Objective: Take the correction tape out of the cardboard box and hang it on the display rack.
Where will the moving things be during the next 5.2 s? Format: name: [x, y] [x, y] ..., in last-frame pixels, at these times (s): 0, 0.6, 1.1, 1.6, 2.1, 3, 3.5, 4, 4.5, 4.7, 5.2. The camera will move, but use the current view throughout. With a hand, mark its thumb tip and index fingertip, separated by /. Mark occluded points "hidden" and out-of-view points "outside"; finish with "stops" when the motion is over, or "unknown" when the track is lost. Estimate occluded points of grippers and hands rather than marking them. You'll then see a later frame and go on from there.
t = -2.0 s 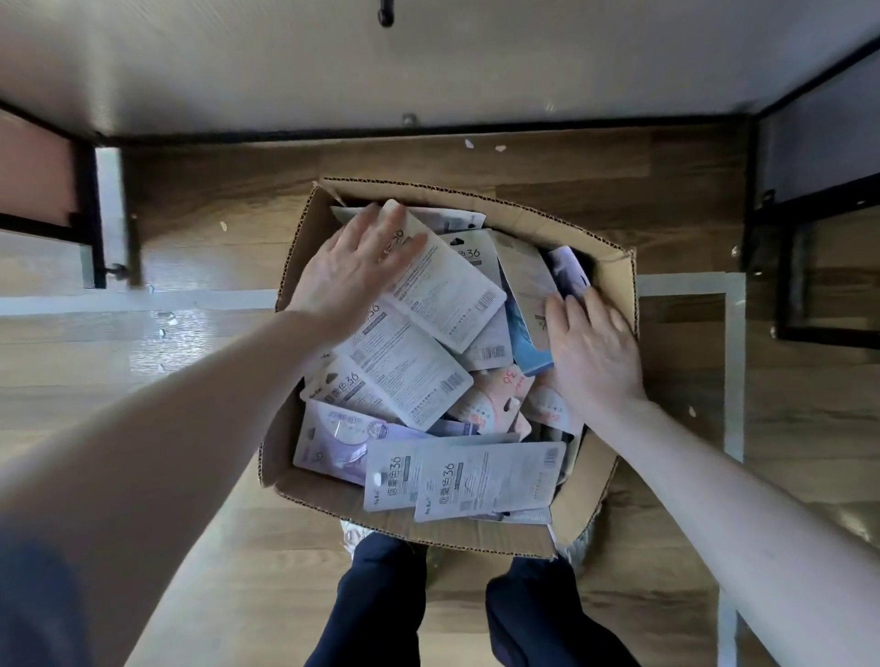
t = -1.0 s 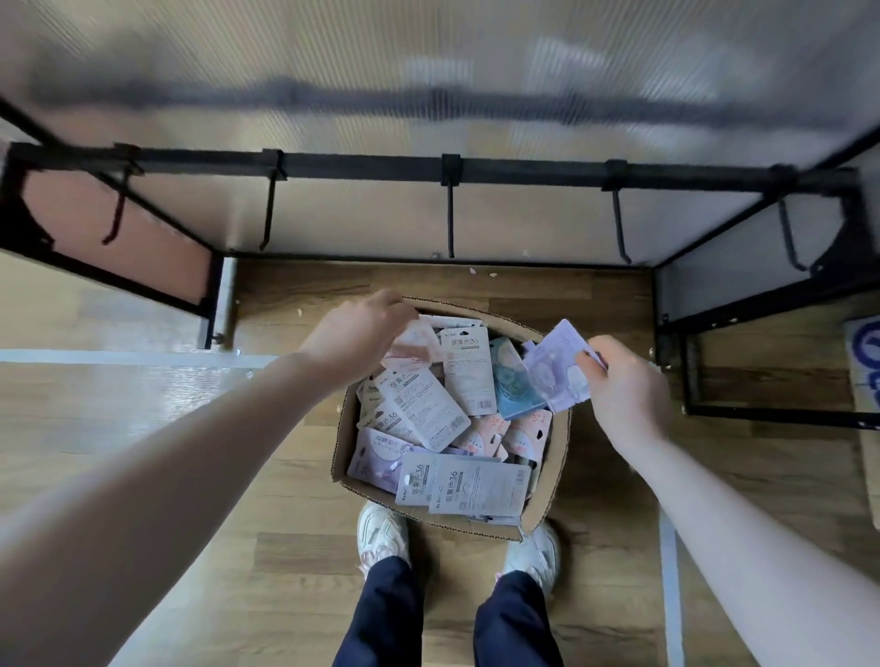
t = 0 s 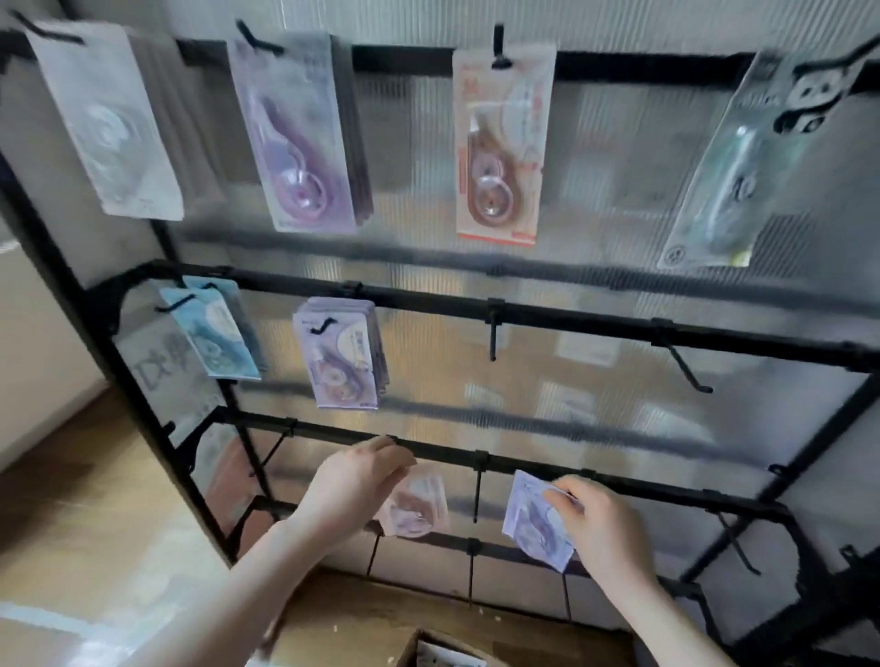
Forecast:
pink correction tape pack: [414, 505] [319, 450] [337, 404] [374, 393] [379, 395] [390, 365] [458, 229] [496, 149] [493, 154] stops
purple correction tape pack: [540, 520] [465, 437] [473, 400] [491, 414] [491, 396] [490, 365] stops
left hand: [403, 470]/[408, 469] [317, 401]/[329, 405] [324, 346]/[342, 347] [362, 338]/[374, 339] [370, 343]/[381, 345] [385, 315]/[394, 316] [442, 134]/[466, 107] [508, 14]/outside [481, 25]/outside [475, 44]/[510, 15] [467, 52]/[511, 41]
right hand: [552, 489]/[552, 499] [472, 406]/[471, 399] [474, 353]/[472, 348] [497, 355]/[490, 350] [499, 344]/[486, 326] [507, 317]/[500, 298] [546, 310]/[541, 294] [567, 293]/[558, 293] [578, 301]/[571, 303] [578, 305]/[570, 306] [576, 316]/[568, 311]

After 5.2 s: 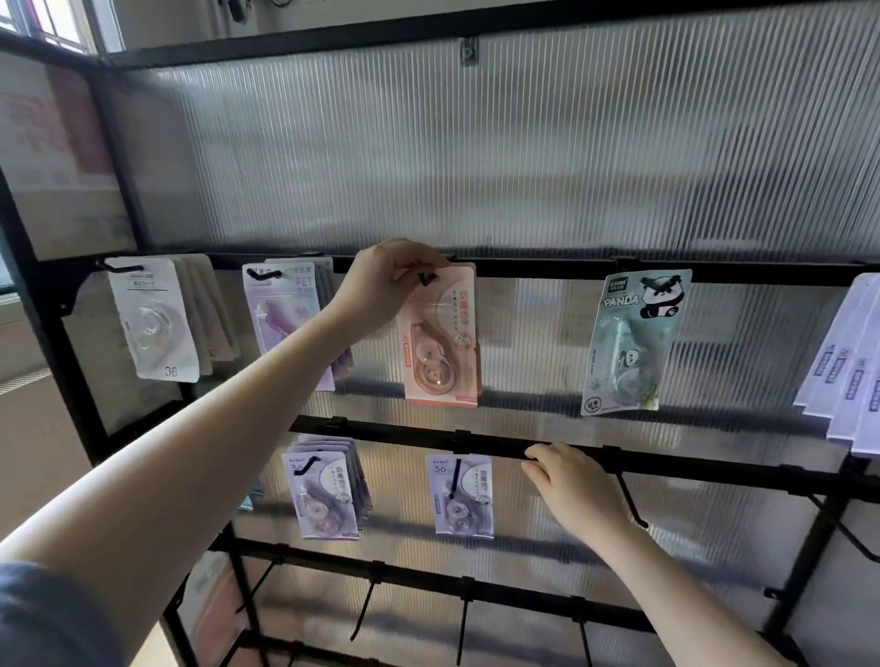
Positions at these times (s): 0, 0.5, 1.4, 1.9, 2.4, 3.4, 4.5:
left hand: [409, 270]/[441, 261] [376, 341]/[382, 314] outside/[373, 663] outside outside outside outside
right hand: [525, 452]/[522, 443] [518, 467]/[523, 457] outside outside outside outside outside

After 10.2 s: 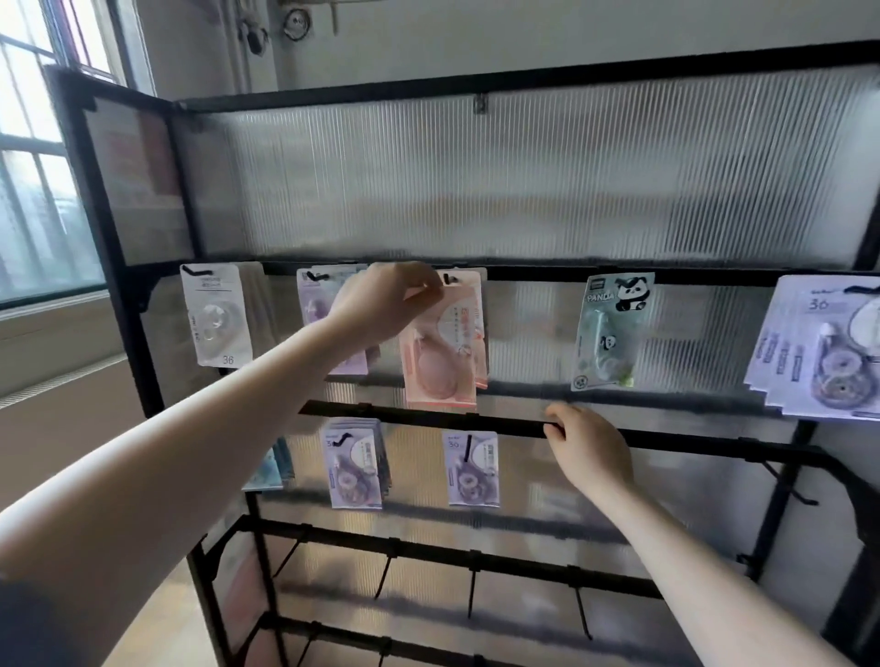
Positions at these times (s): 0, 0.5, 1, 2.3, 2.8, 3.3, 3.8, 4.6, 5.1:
pink correction tape pack: [439, 347] [453, 333] [451, 327] [451, 331] [459, 339] stops
left hand: [439, 281]/[442, 277] [455, 278]/[455, 277] [444, 266]/[446, 262] [438, 271]/[459, 264] [414, 318]/[419, 288] [387, 453]/[385, 417] [388, 608]/[386, 565] outside outside
right hand: [551, 415]/[547, 407] [561, 429]/[557, 417] [553, 428]/[547, 416] [552, 437]/[548, 424] [553, 463]/[551, 444] [540, 514]/[542, 488] [539, 659]/[548, 618] outside outside

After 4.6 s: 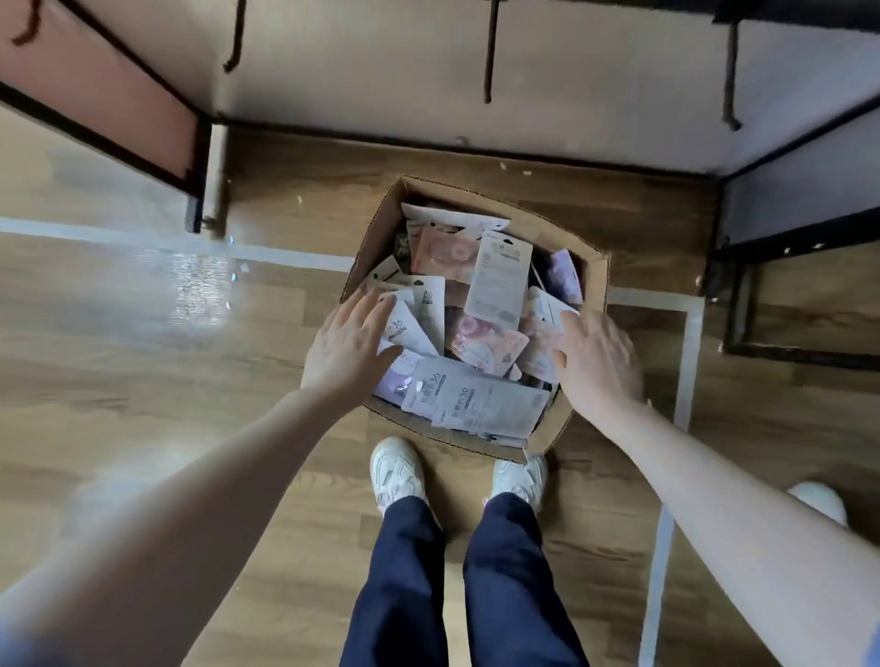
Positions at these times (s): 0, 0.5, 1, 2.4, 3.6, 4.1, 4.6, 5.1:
left hand: [399, 339]/[389, 285] [403, 383]/[416, 343] [420, 384]/[428, 364] unknown
right hand: [557, 342]/[565, 313] [541, 391]/[528, 367] [535, 402]/[539, 399] unknown

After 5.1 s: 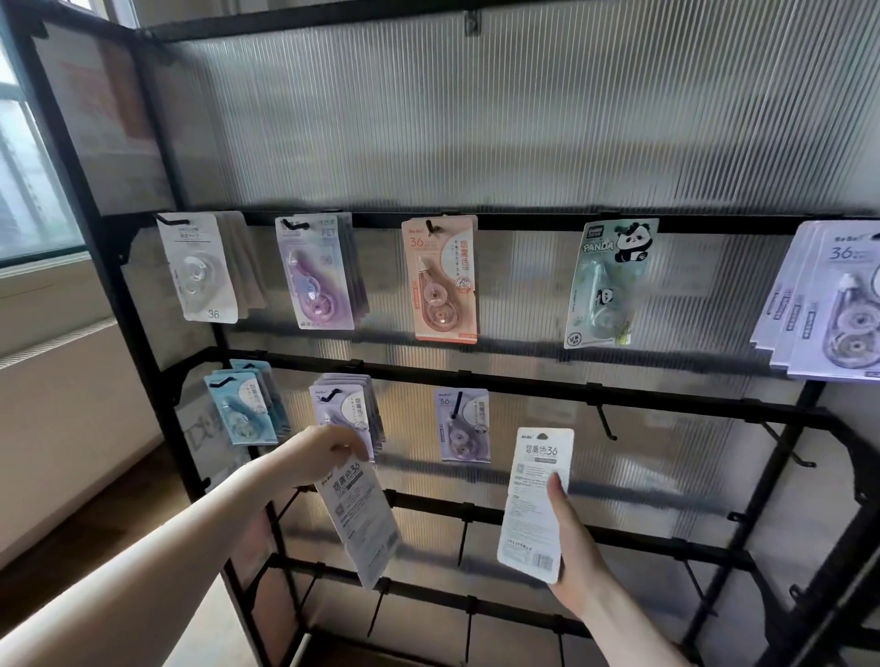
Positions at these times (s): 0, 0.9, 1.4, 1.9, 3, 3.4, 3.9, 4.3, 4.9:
blue correction tape pack: [359, 517] [304, 506] [228, 466] [223, 413] [235, 411] [237, 411] [245, 411] stops
blue correction tape pack: [536, 503] [437, 485] [335, 481] [319, 446] [347, 448] [373, 457] [457, 466] [587, 469] [621, 463]
left hand: [346, 447]/[364, 459] [300, 459]/[303, 451] [225, 428]/[228, 425] [213, 381]/[218, 377] [220, 376]/[233, 371] [214, 373]/[233, 367] [243, 388]/[255, 371] [376, 434]/[377, 407] [426, 443]/[427, 413]
right hand: [546, 477]/[513, 483] [431, 481]/[418, 473] [308, 466]/[330, 467] [272, 472]/[335, 426] [309, 469]/[373, 432] [337, 495]/[388, 435] [417, 477]/[484, 448] [552, 484]/[607, 450] [575, 488]/[639, 441]

